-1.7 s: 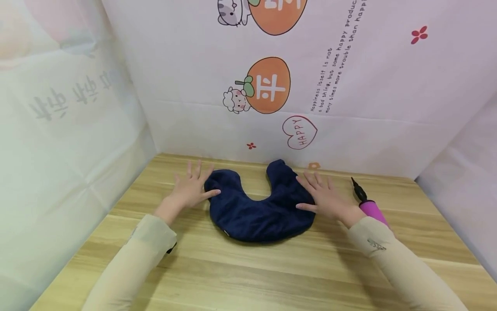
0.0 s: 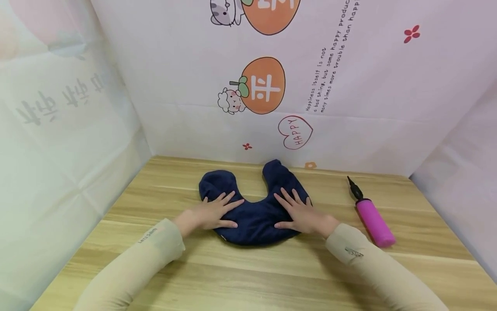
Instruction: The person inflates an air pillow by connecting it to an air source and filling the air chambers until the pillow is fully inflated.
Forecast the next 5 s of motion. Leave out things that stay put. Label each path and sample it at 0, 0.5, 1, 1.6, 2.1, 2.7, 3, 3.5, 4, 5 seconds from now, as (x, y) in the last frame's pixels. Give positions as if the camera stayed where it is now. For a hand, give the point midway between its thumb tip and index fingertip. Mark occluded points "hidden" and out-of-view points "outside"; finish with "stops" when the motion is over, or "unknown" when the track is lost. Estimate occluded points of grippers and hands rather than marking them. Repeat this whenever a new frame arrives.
navy U-shaped air pillow: (256, 220) (255, 221) (253, 223) (250, 224) (250, 223) (255, 219) (255, 218) (253, 216) (250, 214) (243, 211)

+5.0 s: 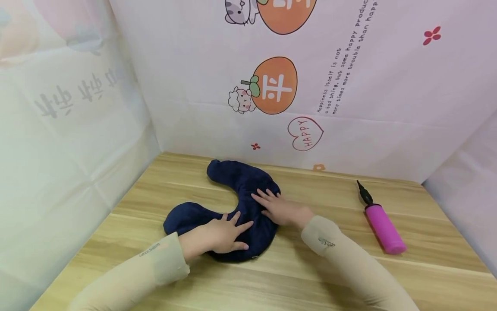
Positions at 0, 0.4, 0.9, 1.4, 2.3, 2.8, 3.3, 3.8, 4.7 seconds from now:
left hand: (255, 236) (250, 243) (257, 239) (264, 242) (262, 237) (260, 220) (264, 217) (267, 232) (263, 234)
right hand: (260, 205) (259, 217) (262, 211) (261, 206) (268, 210) (278, 210) (282, 215) (276, 229) (270, 246)

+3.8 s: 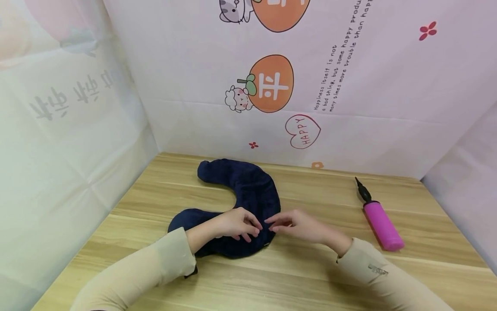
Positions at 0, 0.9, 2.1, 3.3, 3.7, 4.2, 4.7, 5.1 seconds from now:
left hand: (265, 231) (261, 233) (260, 232) (255, 233) (253, 236) stops
right hand: (274, 227) (268, 244) (266, 221) (279, 210) (285, 206) (287, 203) (286, 197) (287, 194)

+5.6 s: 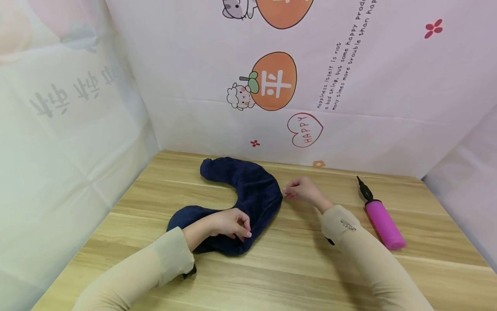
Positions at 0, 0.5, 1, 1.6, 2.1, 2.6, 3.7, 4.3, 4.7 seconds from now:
left hand: (254, 236) (254, 236) (253, 236) (252, 240) (253, 238) (266, 216) (260, 221) (259, 227) (258, 229)
right hand: (289, 191) (288, 189) (287, 185) (288, 181) stops

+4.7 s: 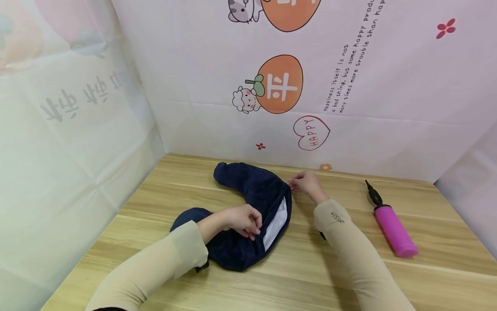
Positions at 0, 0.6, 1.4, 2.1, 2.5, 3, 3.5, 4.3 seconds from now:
left hand: (263, 233) (262, 237) (259, 230) (263, 222) (263, 218) (260, 214) stops
right hand: (294, 181) (292, 181) (293, 182) (294, 190) (290, 195) (286, 199) (277, 205) (272, 213)

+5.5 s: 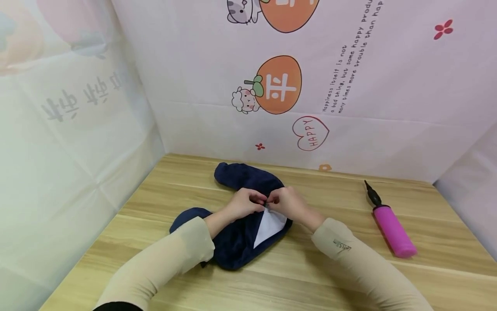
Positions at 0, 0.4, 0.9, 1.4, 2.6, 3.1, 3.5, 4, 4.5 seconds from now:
right hand: (273, 205) (273, 201) (274, 201) (273, 198) (272, 194) (273, 192) (273, 191) (273, 188) (277, 187)

